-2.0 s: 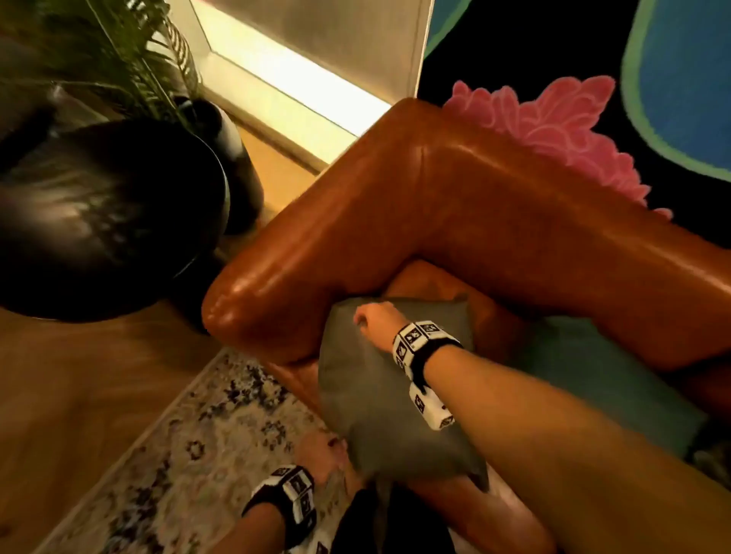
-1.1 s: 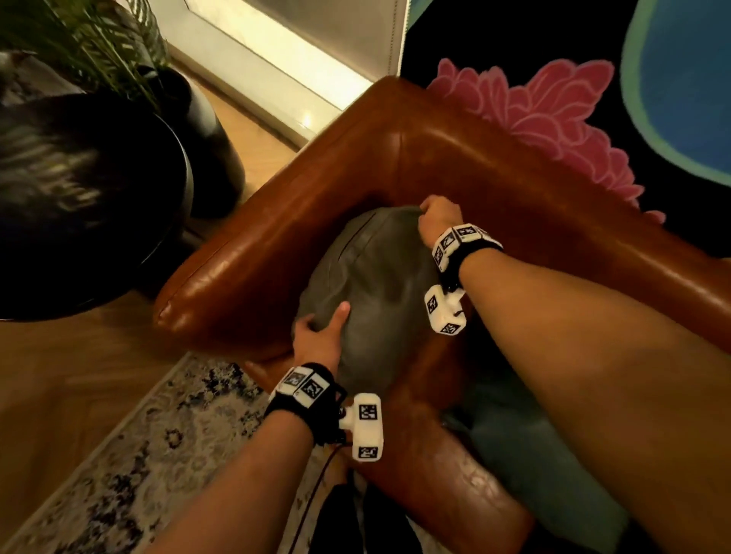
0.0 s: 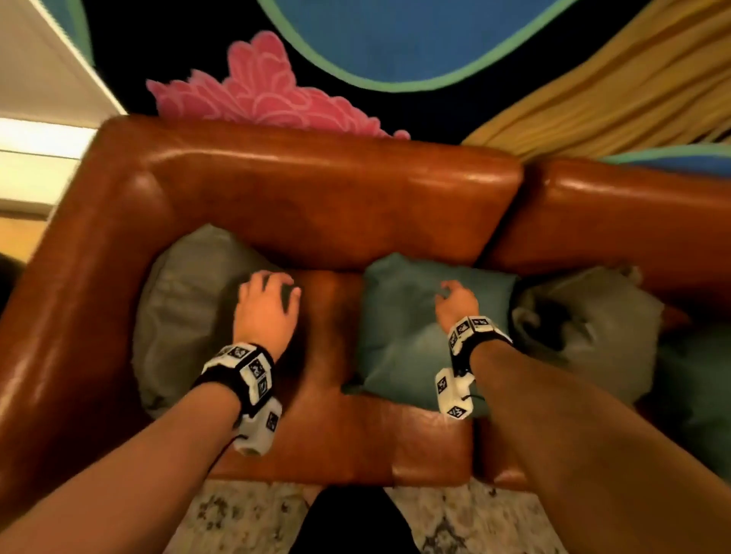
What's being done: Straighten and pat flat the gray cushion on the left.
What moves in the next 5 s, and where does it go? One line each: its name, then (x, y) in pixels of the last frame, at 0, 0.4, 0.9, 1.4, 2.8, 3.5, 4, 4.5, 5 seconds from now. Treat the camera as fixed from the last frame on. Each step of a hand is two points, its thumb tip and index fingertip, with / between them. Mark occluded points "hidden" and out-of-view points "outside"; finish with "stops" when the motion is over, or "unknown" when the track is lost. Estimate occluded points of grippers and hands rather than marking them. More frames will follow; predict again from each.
green cushion: (428, 334) (440, 332) (441, 326) (428, 339) (384, 271) (287, 287) stops
gray cushion: (592, 331) (592, 331) (592, 331) (592, 331) (592, 331) (579, 343) (585, 344) (642, 306) (618, 312)
left hand: (296, 293)/(291, 286) (383, 337)/(369, 349) (400, 323)/(375, 354) (383, 339)/(359, 355) (302, 207)/(275, 208) (514, 272)/(512, 277) (595, 305)/(566, 319) (668, 276)/(628, 270) (650, 269)/(612, 257)
right hand: (437, 297)/(441, 288) (495, 331)/(515, 332) (467, 315)/(481, 323) (474, 335)/(499, 356) (466, 257)/(486, 237) (649, 297)/(643, 300) (660, 297)/(660, 293) outside outside

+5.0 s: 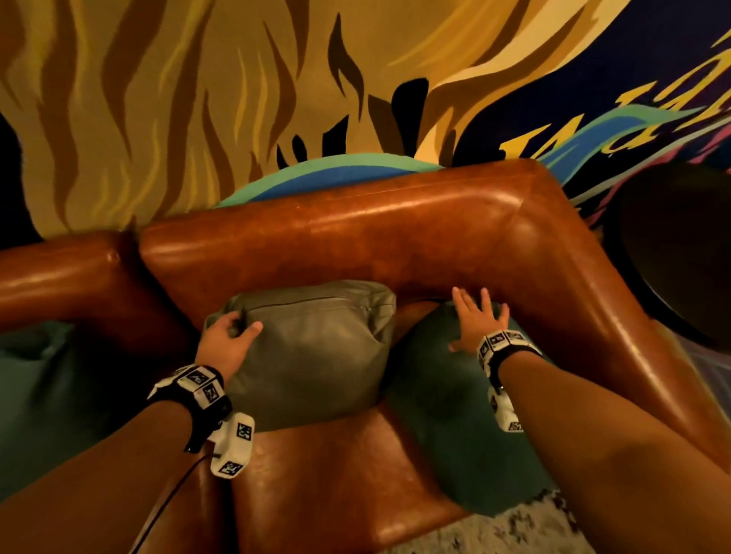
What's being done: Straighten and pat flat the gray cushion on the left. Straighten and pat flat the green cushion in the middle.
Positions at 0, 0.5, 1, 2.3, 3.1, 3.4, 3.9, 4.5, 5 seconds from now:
green cushion: (468, 411) (480, 438) (499, 447) (528, 430) (538, 386) (539, 387) (561, 403) (560, 397) (514, 383)
left hand: (260, 322)/(240, 314) (269, 326)/(256, 311) (390, 342)/(390, 330) (419, 390)/(429, 410) (507, 352)/(508, 348) (499, 333)/(448, 337) (517, 346)/(474, 346) (513, 332)/(461, 338) (224, 456)/(224, 465)
right hand: (448, 347)/(457, 292) (470, 377)/(496, 357) (491, 396)/(513, 380) (539, 338)/(548, 316) (511, 343)/(530, 318) (525, 374)/(532, 333) (562, 380)/(559, 347) (541, 362)/(550, 343) (284, 393)/(260, 366)

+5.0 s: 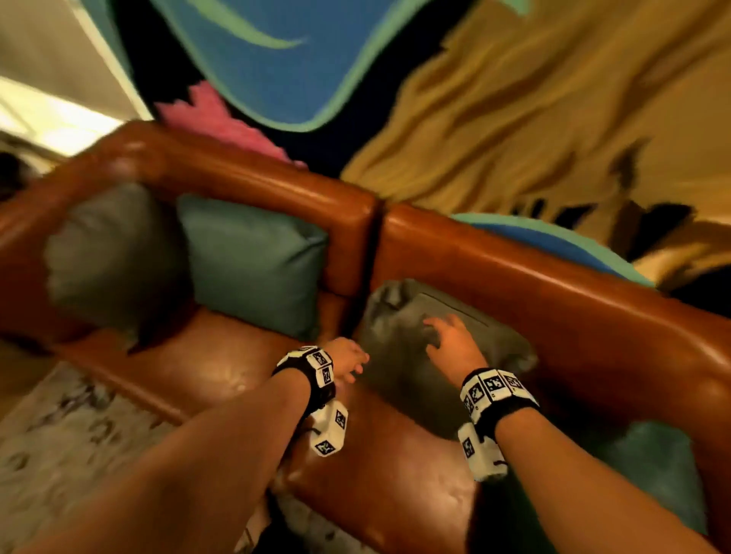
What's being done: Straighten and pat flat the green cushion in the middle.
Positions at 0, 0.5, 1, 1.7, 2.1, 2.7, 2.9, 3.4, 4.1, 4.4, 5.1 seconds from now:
gray cushion: (118, 260) (118, 260) (115, 251) (101, 245) (94, 240) (72, 248) (69, 242) (62, 233) (101, 246) (87, 254) (77, 263)
left hand: (366, 363)/(366, 366) (64, 313)/(63, 313) (50, 274)/(57, 283) outside (16, 262)/(4, 272) outside outside (9, 233)/(12, 240) (19, 229)/outside outside (48, 191)/(36, 203)
right hand: (431, 352)/(424, 326) (157, 277)/(153, 261) (125, 184)/(130, 179) (141, 175)/(154, 174) (127, 167)/(136, 166) (84, 210)/(120, 208) (95, 202)/(129, 198) (133, 305)/(145, 304) (106, 345)/(121, 353) (135, 286)/(160, 278) (81, 233)/(112, 223)

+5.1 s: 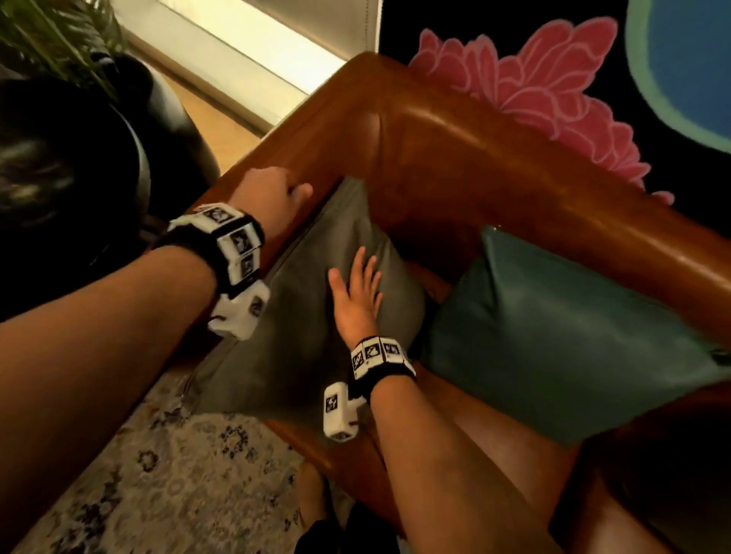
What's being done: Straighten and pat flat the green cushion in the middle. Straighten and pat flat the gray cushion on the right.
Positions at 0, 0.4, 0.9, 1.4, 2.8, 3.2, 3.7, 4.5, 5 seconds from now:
gray cushion: (320, 320) (312, 328) (286, 342) (291, 352) (332, 307) (333, 297) (339, 291) (341, 289) (335, 304)
left hand: (311, 209)/(278, 220) (331, 215)/(317, 220) (316, 199)/(290, 199) (330, 216)/(296, 238) (336, 296)/(307, 260) (367, 327)/(326, 264) (359, 315)/(309, 247) (332, 248)/(302, 222) (357, 258)/(348, 213)
right hand: (330, 272)/(360, 252) (412, 278)/(409, 269) (415, 292)/(421, 299) (348, 232)/(384, 225) (352, 204)/(355, 173) (389, 204)/(414, 190) (398, 283)/(420, 277) (368, 315)/(390, 312) (362, 309)/(389, 306)

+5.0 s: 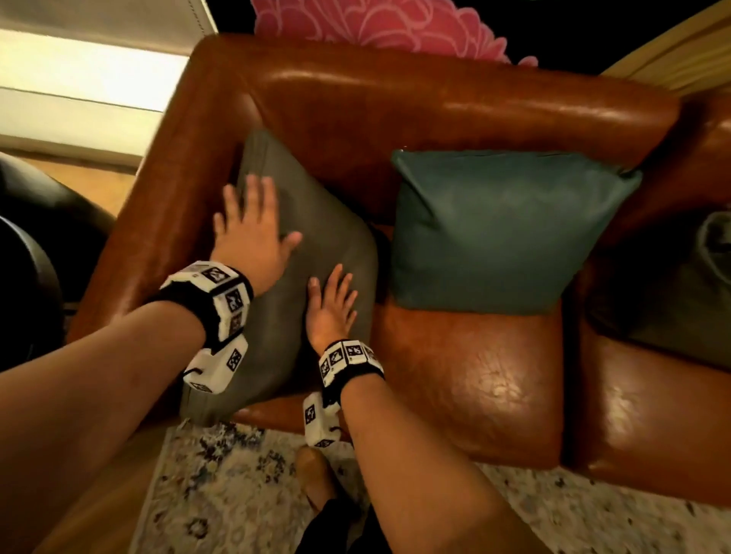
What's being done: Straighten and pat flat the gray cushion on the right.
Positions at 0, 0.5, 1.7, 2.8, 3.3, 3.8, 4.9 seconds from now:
green cushion: (503, 228) (503, 228) (533, 205) (534, 214) (555, 197) (575, 187) (529, 189)
left hand: (288, 230)/(260, 194) (384, 194)/(368, 205) (419, 135)/(392, 162) (437, 141)/(411, 156) (449, 132)/(428, 136) (649, 158)/(634, 126) (611, 75)/(611, 68)
right hand: (319, 278)/(344, 266) (597, 171)/(585, 161) (653, 141)/(639, 144) (647, 170)/(642, 172) (680, 157)/(669, 149) (633, 116)/(619, 129) (600, 253)/(589, 261)

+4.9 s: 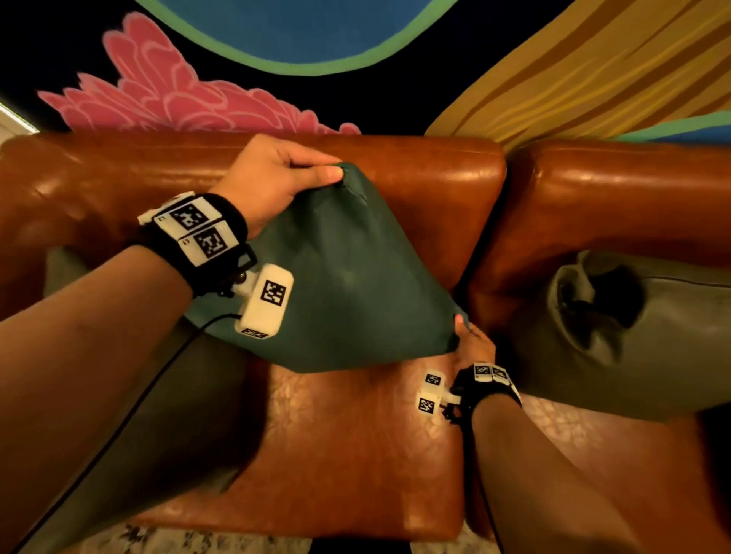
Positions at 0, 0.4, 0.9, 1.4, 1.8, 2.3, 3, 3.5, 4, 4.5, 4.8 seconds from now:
green cushion: (331, 280) (340, 309) (349, 306) (347, 288) (344, 286) (342, 294) (339, 302) (366, 279) (374, 283) (386, 279) (374, 284)
left hand: (345, 179)/(350, 168) (426, 236)/(432, 226) (244, 249)/(209, 259) (223, 235)/(212, 244) (225, 224)/(197, 252) (242, 238)/(216, 244) (235, 235)/(224, 248) (201, 195)/(255, 228) (270, 335)/(273, 330) (286, 333)/(290, 327) (258, 309)/(261, 325)
right hand: (455, 317)/(453, 322) (422, 287)/(455, 258) (456, 245)/(464, 238) (297, 386)/(282, 380) (269, 345)/(267, 349) (439, 230)/(457, 220) (434, 238)/(452, 236) (239, 244)/(275, 199) (404, 178)/(407, 193) (408, 177)/(411, 192) (392, 179)/(394, 192)

